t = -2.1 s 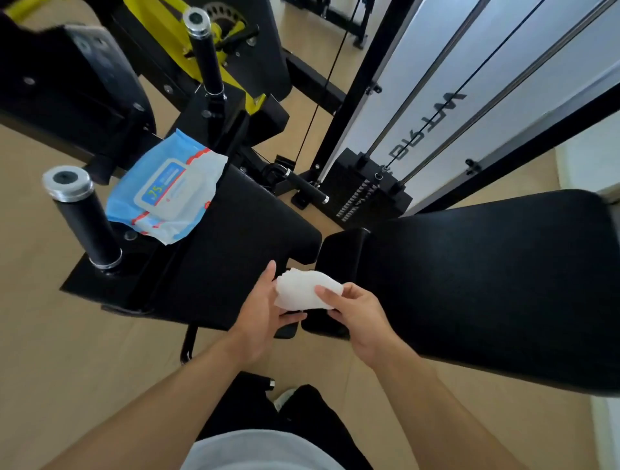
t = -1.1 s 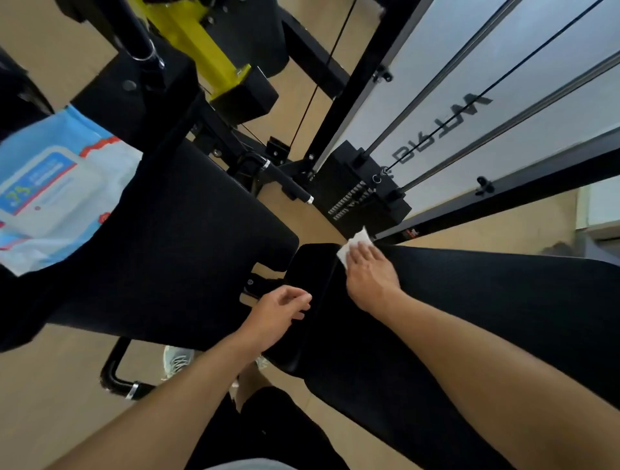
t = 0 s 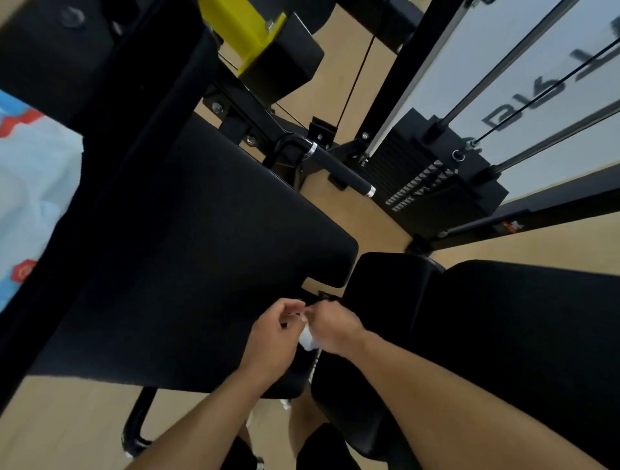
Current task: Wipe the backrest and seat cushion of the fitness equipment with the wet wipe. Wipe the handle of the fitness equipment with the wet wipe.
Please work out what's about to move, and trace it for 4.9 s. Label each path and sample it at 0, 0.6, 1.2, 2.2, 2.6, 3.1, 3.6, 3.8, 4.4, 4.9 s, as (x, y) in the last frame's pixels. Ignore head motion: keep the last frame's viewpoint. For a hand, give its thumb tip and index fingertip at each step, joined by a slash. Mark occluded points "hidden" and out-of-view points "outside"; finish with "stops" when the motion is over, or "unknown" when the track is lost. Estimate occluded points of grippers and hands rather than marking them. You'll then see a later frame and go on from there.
white wet wipe: (307, 335) (311, 224) (336, 172) (312, 150) (318, 162) (328, 170) (316, 161) (331, 171) (311, 154) (311, 147)
left hand: (303, 315)/(307, 304) (280, 254)/(283, 235) (299, 192)/(306, 162) (299, 180)/(302, 141) (300, 180)/(303, 142) (298, 180)/(302, 141) (297, 180)/(304, 141) (297, 180)/(302, 142) (300, 178)/(303, 143) (305, 181)/(302, 142)
right hand: (311, 316)/(309, 321) (299, 232)/(307, 219) (349, 158)/(348, 157) (304, 154)/(312, 145) (305, 184)/(323, 137) (323, 179)/(331, 162) (320, 156)/(323, 144) (341, 158)/(335, 170) (322, 138)/(316, 158) (313, 146)/(308, 143)

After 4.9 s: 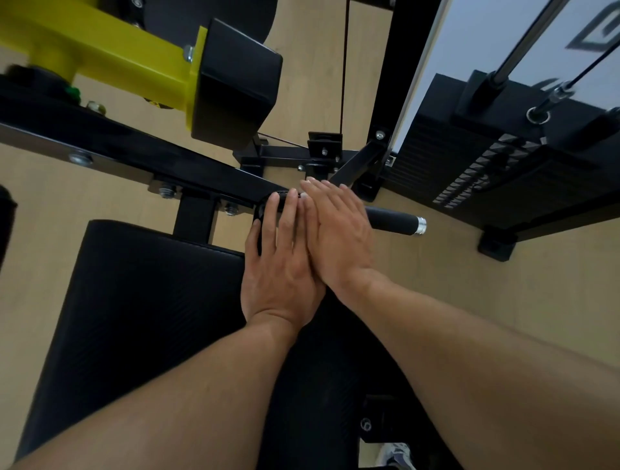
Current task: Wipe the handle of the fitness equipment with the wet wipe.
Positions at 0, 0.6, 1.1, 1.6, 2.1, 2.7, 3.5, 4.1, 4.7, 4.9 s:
white wet wipe: (308, 202) (303, 190) (297, 187) (333, 205) (366, 213) (313, 206) (362, 212) (374, 213) (395, 215) (351, 207)
left hand: (316, 251)/(293, 200) (310, 250)/(293, 199) (312, 249)/(295, 200) (306, 253)/(292, 199) stops
right hand: (311, 200)/(304, 192) (310, 192)/(304, 201) (299, 182)/(300, 200) (345, 219)/(348, 198) (373, 225)/(378, 202) (323, 222)/(323, 185) (358, 226)/(362, 196) (370, 227)/(376, 194) (389, 229)/(395, 199) (349, 223)/(352, 188)

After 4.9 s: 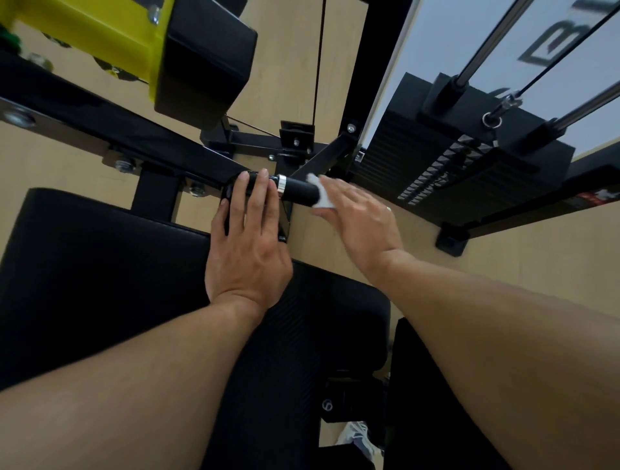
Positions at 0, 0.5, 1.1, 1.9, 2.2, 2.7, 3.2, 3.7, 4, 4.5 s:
white wet wipe: (321, 193) (311, 183) (276, 178) (364, 196) (276, 179) (287, 191) (327, 304) (375, 338) (333, 323) (326, 325)
left hand: (274, 236)/(264, 180) (279, 235)/(263, 181) (285, 233)/(263, 180) (274, 236)/(260, 179) (281, 231)/(251, 177) (281, 231)/(252, 177) (265, 246)/(267, 197) (278, 344)/(285, 299) stops
right hand: (318, 209)/(322, 174) (313, 193)/(318, 172) (282, 190)/(279, 168) (367, 220)/(378, 193) (290, 197)/(287, 170) (297, 236)/(290, 205) (324, 331)/(326, 301) (346, 349)/(377, 327) (321, 336)/(328, 311) (311, 351)/(326, 317)

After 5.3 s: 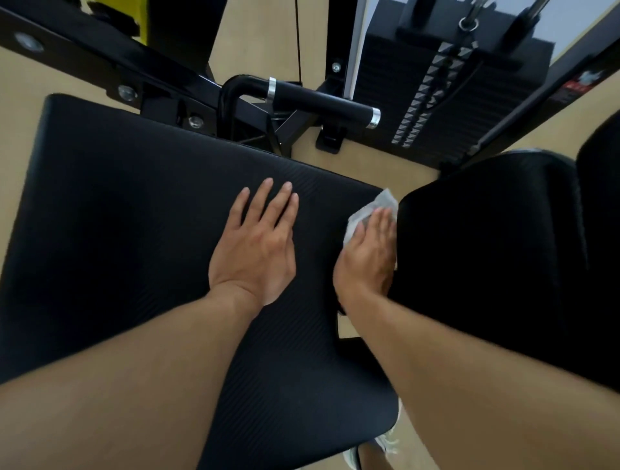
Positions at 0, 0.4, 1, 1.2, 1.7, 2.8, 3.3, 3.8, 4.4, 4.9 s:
white wet wipe: (372, 215) (303, 265) (267, 250) (296, 226) (267, 213) (271, 165) (283, 201) (263, 223) (288, 214) (280, 379)
left hand: (287, 229)/(288, 192) (276, 230)/(270, 176) (230, 263)/(218, 226) (230, 266)/(217, 226) (230, 266)/(219, 227) (233, 266)/(221, 225) (231, 265)/(221, 225) (226, 262)/(211, 223) (216, 278)/(203, 238) (200, 382)/(174, 337)
right hand: (365, 223)/(385, 206) (294, 297)/(296, 258) (262, 281)/(258, 242) (287, 253)/(287, 212) (274, 182)/(267, 185) (263, 191)/(270, 154) (267, 228)/(278, 191) (253, 262)/(253, 221) (271, 243)/(283, 204) (265, 414)/(263, 368)

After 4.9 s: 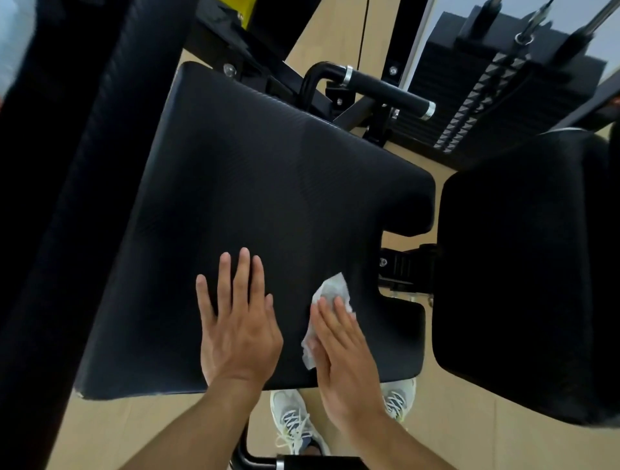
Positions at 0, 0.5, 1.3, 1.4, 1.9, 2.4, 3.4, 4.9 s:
white wet wipe: (327, 310) (307, 283) (331, 215) (331, 164) (320, 341) (363, 281) (388, 319) (402, 344)
left hand: (266, 298)/(249, 260) (265, 301)/(249, 263) (265, 299)/(249, 261) (263, 300)/(249, 261) (267, 297)/(254, 260) (272, 296)/(260, 260) (281, 297)/(269, 261) (287, 299)/(277, 264)
right hand: (314, 333)/(313, 301) (305, 322)/(292, 285) (322, 239)/(323, 207) (319, 179)/(326, 150) (309, 380)/(307, 339) (353, 295)/(374, 269) (373, 345)/(383, 315) (377, 368)/(392, 336)

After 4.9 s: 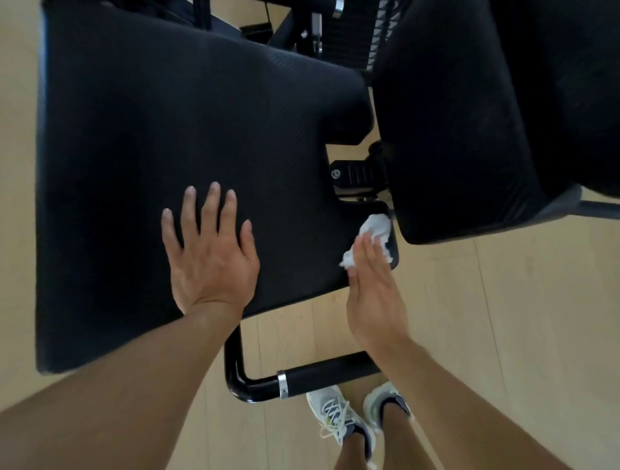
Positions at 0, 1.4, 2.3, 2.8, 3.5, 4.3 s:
white wet wipe: (371, 238) (174, 118) (220, 41) (232, 72) (175, 26) (77, 27)
left hand: (241, 223)/(221, 193) (227, 220)/(187, 198) (232, 223)/(195, 201) (232, 223)/(196, 203) (233, 223)/(200, 204) (229, 220)/(200, 201)
right hand: (354, 269)/(361, 235) (207, 157)/(174, 134) (215, 65)/(214, 36) (228, 109)/(227, 74) (170, 44)/(168, 13) (76, 66)/(60, 21)

